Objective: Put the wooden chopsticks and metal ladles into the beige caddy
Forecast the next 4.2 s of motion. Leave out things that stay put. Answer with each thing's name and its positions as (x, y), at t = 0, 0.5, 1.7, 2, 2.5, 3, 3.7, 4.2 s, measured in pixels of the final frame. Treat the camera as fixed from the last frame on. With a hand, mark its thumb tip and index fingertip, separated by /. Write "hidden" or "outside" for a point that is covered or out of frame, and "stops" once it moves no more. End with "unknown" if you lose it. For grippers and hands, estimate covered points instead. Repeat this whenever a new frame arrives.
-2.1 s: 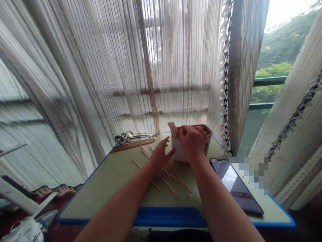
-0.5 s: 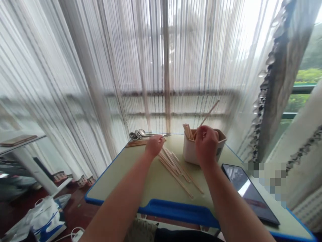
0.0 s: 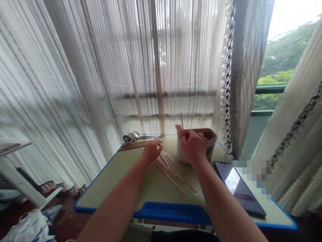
beige utensil caddy: (196, 146) (196, 146) (196, 146) (196, 146) (195, 146) (186, 146) stops
wrapped pale wooden chopsticks: hidden hidden (178, 172) (177, 164) (199, 135) (198, 142) (193, 127) (180, 132)
left hand: (162, 146)/(163, 143) (163, 146)/(164, 145) (160, 151)/(161, 151) (161, 149)/(163, 148) (181, 151)/(179, 142) (171, 146)/(170, 141) (173, 145)/(169, 140) (158, 138)/(156, 140)
right hand: (186, 136)/(186, 137) (179, 136)/(181, 126) (174, 166)/(173, 166) (171, 156)/(173, 157) (206, 130)/(201, 130) (206, 130)/(199, 132) (193, 129)/(191, 131) (182, 137)/(183, 138)

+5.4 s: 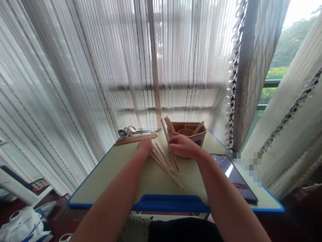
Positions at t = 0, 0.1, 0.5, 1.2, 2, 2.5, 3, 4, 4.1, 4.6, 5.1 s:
wrapped pale wooden chopsticks: (170, 145) (176, 132) (201, 115) (201, 125) (193, 121) (176, 124) (176, 128) hidden hidden hidden hidden
wrapped pale wooden chopsticks: hidden hidden hidden hidden hidden hidden (165, 156) (186, 114) (205, 109) (177, 117) (175, 127)
right hand: (171, 146)/(173, 151) (179, 136)/(177, 139) (194, 123)/(194, 125) (201, 123)/(207, 115) (189, 121)/(189, 124) (178, 128)/(178, 128) (157, 154)/(161, 151) (183, 128)/(181, 127) (194, 125)/(191, 124) (183, 129)/(183, 129) (183, 129)/(182, 126)

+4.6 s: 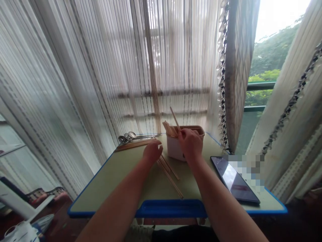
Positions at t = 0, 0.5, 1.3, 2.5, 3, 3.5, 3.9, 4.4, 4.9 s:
wrapped pale wooden chopsticks: (176, 121) (174, 131) hidden hidden hidden hidden hidden hidden hidden
wrapped pale wooden chopsticks: hidden hidden (166, 160) (186, 125) (205, 116) (186, 121) (179, 129) hidden hidden
left hand: (161, 146)/(161, 144) (159, 145)/(159, 144) (149, 150)/(150, 148) (154, 150)/(156, 151) (155, 150)/(157, 150) (157, 150)/(159, 150) (157, 151)/(159, 150) (153, 150)/(156, 149) (155, 151)/(158, 150)
right hand: (182, 132)/(181, 133) (182, 133)/(180, 129) (167, 161)/(168, 162) (181, 133)/(183, 133) (201, 126)/(201, 123) (188, 130)/(188, 129) (186, 132)/(186, 129) (165, 162)/(168, 161) (166, 163)/(169, 164)

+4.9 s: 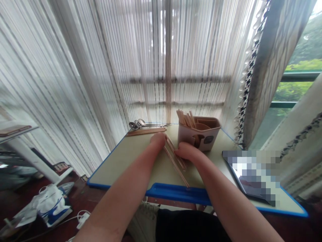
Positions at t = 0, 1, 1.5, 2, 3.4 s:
wrapped pale wooden chopsticks: (177, 152) (211, 109) (194, 119) hidden hidden
wrapped pale wooden chopsticks: hidden (174, 153) (174, 153) (175, 151) (195, 115)
left hand: (164, 139)/(167, 139) (164, 140)/(166, 139) (163, 140)/(166, 139) (162, 139)/(166, 136) (175, 139)/(178, 132)
right hand: (176, 152)/(178, 153) (208, 118)/(205, 119) (202, 122)/(206, 118) (174, 151)/(177, 150) (200, 125)/(199, 126)

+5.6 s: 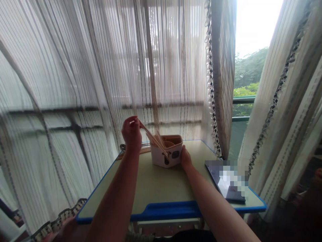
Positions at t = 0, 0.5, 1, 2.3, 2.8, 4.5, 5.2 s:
wrapped pale wooden chopsticks: (153, 140) (166, 143) (166, 140) hidden hidden hidden hidden
left hand: (137, 121)/(137, 118) (160, 124)/(162, 121) (162, 135)/(163, 133) (161, 138)/(161, 142) (166, 134)/(166, 137) (138, 155)/(140, 154) (146, 161)/(149, 149)
right hand: (184, 145)/(178, 149) (184, 145)/(177, 148) (184, 145)/(177, 148) (183, 145)/(177, 150) (183, 145)/(177, 149) (186, 144)/(183, 145) (164, 137)/(165, 138)

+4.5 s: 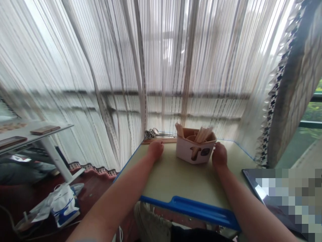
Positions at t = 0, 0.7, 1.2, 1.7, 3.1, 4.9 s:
bundle of brown wooden chopsticks: (162, 141) (162, 141) (162, 141) (161, 140) (162, 154) (167, 169)
left hand: (162, 143)/(163, 143) (170, 150)/(174, 139) (158, 145)/(158, 145) (141, 139)/(142, 135) unknown
right hand: (220, 142)/(213, 142) (194, 129)/(195, 131) (179, 146)/(179, 138) (160, 147)/(162, 140) (159, 146)/(160, 145) (172, 159)/(171, 159)

